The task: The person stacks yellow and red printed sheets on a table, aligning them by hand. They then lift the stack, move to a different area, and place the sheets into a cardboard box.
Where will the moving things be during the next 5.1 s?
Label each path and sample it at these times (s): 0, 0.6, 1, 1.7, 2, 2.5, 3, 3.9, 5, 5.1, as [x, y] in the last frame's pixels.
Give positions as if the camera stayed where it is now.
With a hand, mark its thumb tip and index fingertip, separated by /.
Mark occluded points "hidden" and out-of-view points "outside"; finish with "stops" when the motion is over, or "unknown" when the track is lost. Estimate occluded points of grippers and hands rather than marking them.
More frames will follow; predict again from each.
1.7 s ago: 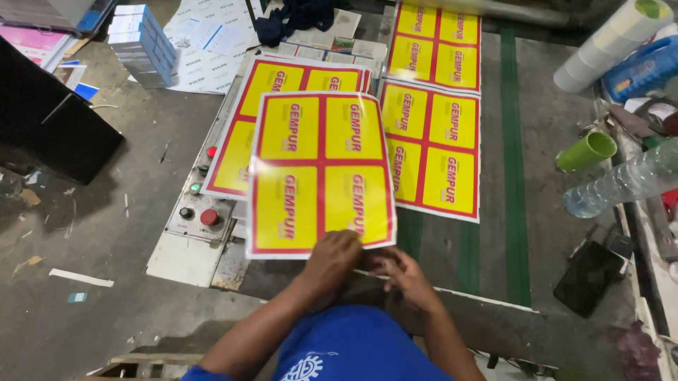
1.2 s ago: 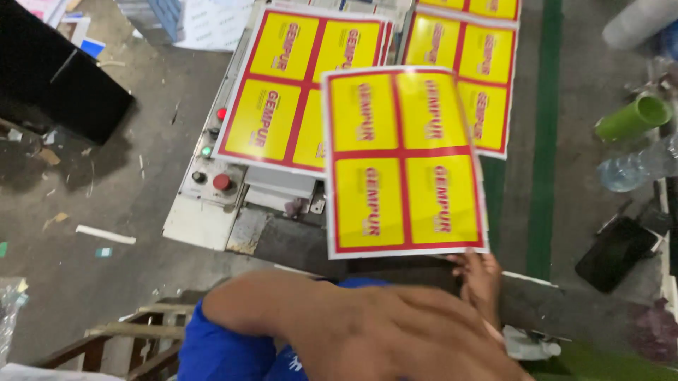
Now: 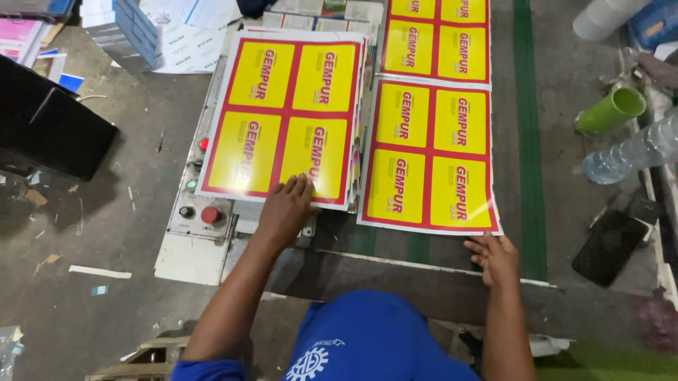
yellow and red printed sheet: [429, 151] [371, 135] [371, 135] [371, 135] [371, 135] [371, 135] [371, 135] [371, 135] hidden hidden
yellow and red printed sheet: [288, 114] [219, 162] [283, 215] [424, 225] [427, 232] [435, 67] stops
yellow and red printed sheet: hidden hidden [218, 169] [218, 169] [284, 153] [307, 172] [498, 175] [637, 279] [459, 217] [441, 210]
left hand: [314, 209]/[307, 182] [267, 208]/[263, 206] [369, 286]/[367, 263] [302, 240]/[294, 215] [310, 237]/[309, 224] [322, 237]/[323, 224] [472, 275]/[479, 242] outside [311, 272]/[301, 246] [317, 281]/[301, 252]
right hand: [487, 232]/[484, 229] [438, 250]/[434, 241] [382, 258]/[376, 258] [486, 285]/[488, 278] [481, 280]/[482, 271] [493, 275]/[486, 269] [471, 246]/[464, 237] [490, 299]/[481, 285] [487, 234]/[485, 226] [479, 226]/[479, 218]

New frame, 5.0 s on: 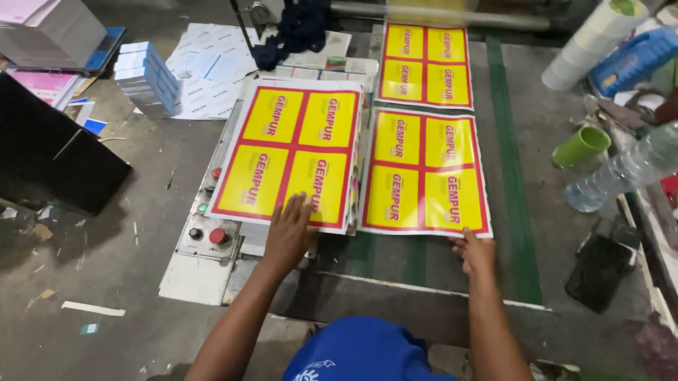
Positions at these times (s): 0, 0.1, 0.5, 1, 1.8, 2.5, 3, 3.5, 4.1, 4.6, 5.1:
yellow and red printed sheet: [424, 169] [415, 168] outside outside outside outside outside hidden hidden hidden hidden
yellow and red printed sheet: [293, 148] [293, 148] [300, 164] [388, 154] [469, 169] [554, 3] stops
yellow and red printed sheet: hidden hidden hidden [308, 102] [330, 96] [354, 113] [427, 153] [470, 184] [478, 147] [557, 45] [557, 45]
yellow and red printed sheet: hidden hidden hidden hidden hidden hidden [329, 93] [330, 87] [336, 86] [386, 129] [454, 168]
left hand: [310, 227]/[306, 203] [313, 237]/[303, 211] [294, 241]/[298, 233] [396, 251]/[398, 235] [315, 186]/[328, 172] [348, 201]/[355, 187] [367, 214]/[368, 199] [325, 184]/[331, 167] [323, 161]/[326, 155] [395, 238]/[399, 221] [366, 212]/[363, 196]
right hand: [465, 229]/[466, 223] [461, 222]/[462, 216] [466, 252]/[465, 247] [415, 238]/[409, 231] [479, 251]/[478, 248] [434, 229]/[431, 221] [446, 241]/[443, 235] [491, 272]/[494, 267] [494, 231]/[489, 232] [418, 246]/[411, 235] [478, 271]/[475, 264]

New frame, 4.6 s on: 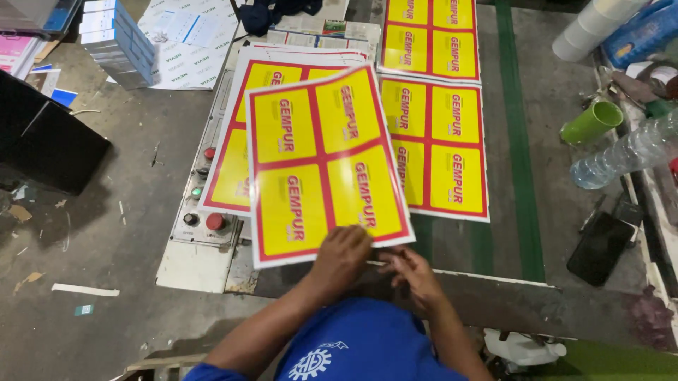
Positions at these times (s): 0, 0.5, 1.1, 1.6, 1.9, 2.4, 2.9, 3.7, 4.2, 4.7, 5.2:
yellow and red printed sheet: [323, 161] [395, 185] [437, 214] [424, 191] [433, 63] stops
yellow and red printed sheet: hidden [301, 139] [299, 142] [300, 144] [301, 148] [333, 180] [398, 200] [432, 208] [438, 166] stops
yellow and red printed sheet: hidden hidden hidden hidden hidden hidden [297, 145] [298, 148] [290, 152] [344, 187] [411, 209]
left hand: [368, 258]/[369, 240] [336, 237]/[330, 223] [307, 221]/[306, 212] [316, 220]/[313, 214] [318, 224]/[314, 216] [378, 268]/[378, 255] [329, 230]/[322, 212] [315, 226]/[307, 223] [270, 199]/[268, 188] [394, 277]/[386, 261] [359, 254]/[355, 239]
right hand: [396, 259]/[388, 250] [459, 271]/[454, 265] [492, 308]/[488, 305] [474, 276]/[471, 274] [474, 261]/[467, 257] [399, 268]/[390, 260] [460, 280]/[459, 276] [478, 288]/[475, 285] [468, 269]/[463, 262] [404, 269]/[394, 261] [477, 288]/[473, 281]

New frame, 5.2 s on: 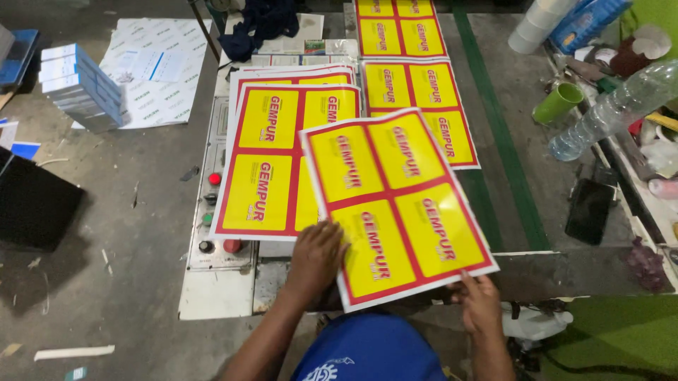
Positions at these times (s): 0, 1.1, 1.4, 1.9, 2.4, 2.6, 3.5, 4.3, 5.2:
yellow and red printed sheet: [390, 196] [411, 180] [415, 141] [415, 141] [415, 141] [415, 141] [415, 141] [415, 141] hidden
yellow and red printed sheet: [295, 151] [272, 153] [280, 150] [329, 171] [409, 185] [419, 182] [420, 207] [407, 45] [407, 45]
yellow and red printed sheet: hidden hidden hidden [260, 126] [260, 126] [258, 121] [300, 198] [347, 250] [430, 202]
left hand: [345, 246]/[340, 231] [285, 213]/[281, 208] [315, 227]/[314, 217] [371, 249]/[367, 231] [299, 228]/[289, 202] [283, 218]/[281, 205] [280, 263]/[278, 260] [375, 272]/[370, 263] [274, 218]/[276, 203]
right hand: [465, 273]/[461, 266] [466, 248]/[461, 247] [437, 245]/[432, 237] [399, 239]/[393, 233] [476, 261]/[472, 256] [486, 258]/[483, 253] [481, 269]/[477, 267] [393, 258]/[383, 253] [484, 265]/[479, 261]

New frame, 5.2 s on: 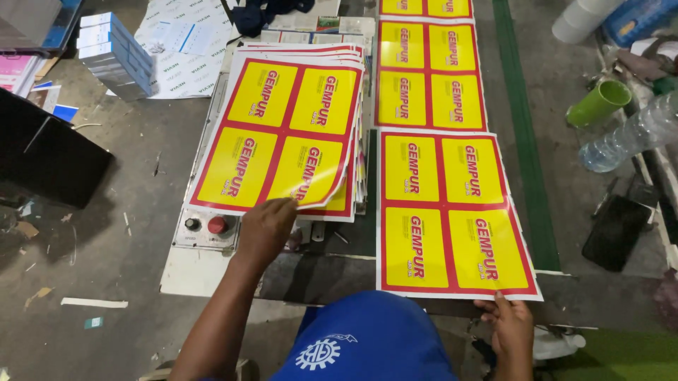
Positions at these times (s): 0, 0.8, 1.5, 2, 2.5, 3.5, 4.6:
yellow and red printed sheet: [445, 206] [439, 87] [439, 87] [439, 87] [439, 87] [439, 87] hidden
yellow and red printed sheet: [283, 132] [285, 148] [371, 185] [434, 208] [433, 211] [437, 76] [437, 76]
yellow and red printed sheet: hidden hidden [289, 152] [286, 140] [288, 141] [343, 194] [436, 216]
yellow and red printed sheet: hidden hidden hidden hidden hidden [264, 146] [279, 142]
left hand: [292, 219]/[295, 205] [265, 201]/[263, 192] [381, 277]/[378, 258] [293, 243]/[293, 220] [297, 209]/[294, 202] [395, 286]/[387, 274] [288, 219]/[287, 210]
right hand: [498, 293]/[493, 288] [483, 271]/[479, 263] [422, 272]/[418, 263] [494, 294]/[492, 286] [491, 295]/[489, 289] [399, 281]/[389, 274] [493, 298]/[493, 291]

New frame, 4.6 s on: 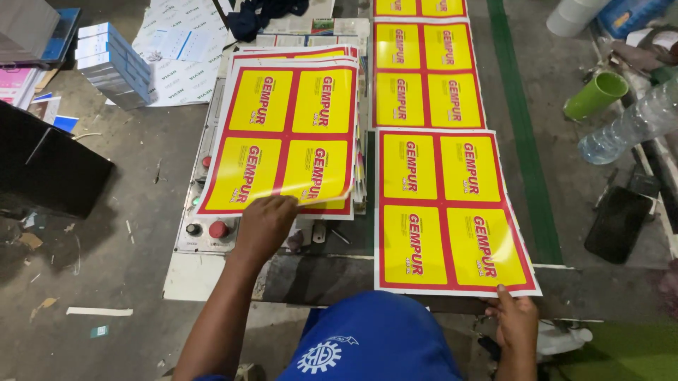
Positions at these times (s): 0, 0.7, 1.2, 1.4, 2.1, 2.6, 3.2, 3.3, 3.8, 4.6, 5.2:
yellow and red printed sheet: [442, 204] [422, 47] [422, 47] [422, 47] [422, 47] [422, 47] [422, 47] [422, 47] [422, 47] hidden hidden
yellow and red printed sheet: [286, 135] [297, 152] [332, 196] [346, 202] [451, 212] [436, 200] [433, 152] stops
yellow and red printed sheet: hidden hidden [304, 136] [304, 136] [304, 136] [308, 147] [307, 141] [325, 150] [356, 195] [441, 206] [435, 181]
yellow and red printed sheet: hidden hidden hidden hidden hidden hidden hidden hidden [269, 133] [285, 143] [296, 157]
left hand: [296, 212]/[295, 204] [278, 201]/[277, 194] [390, 272]/[388, 262] [401, 287]/[396, 269] [310, 239]/[310, 225] [306, 227]/[305, 222] [310, 222]/[308, 211] [347, 237]/[348, 227] [395, 295]/[397, 269] [306, 227]/[307, 216] [300, 221]/[300, 215]
right hand: [501, 287]/[501, 280] [488, 266]/[484, 262] [404, 275]/[399, 259] [408, 274]/[401, 273] [496, 301]/[493, 295] [476, 285]/[473, 281] [452, 266]/[450, 257] [433, 262]/[429, 253] [420, 267]/[416, 260] [494, 287]/[493, 281] [478, 253]/[475, 250]

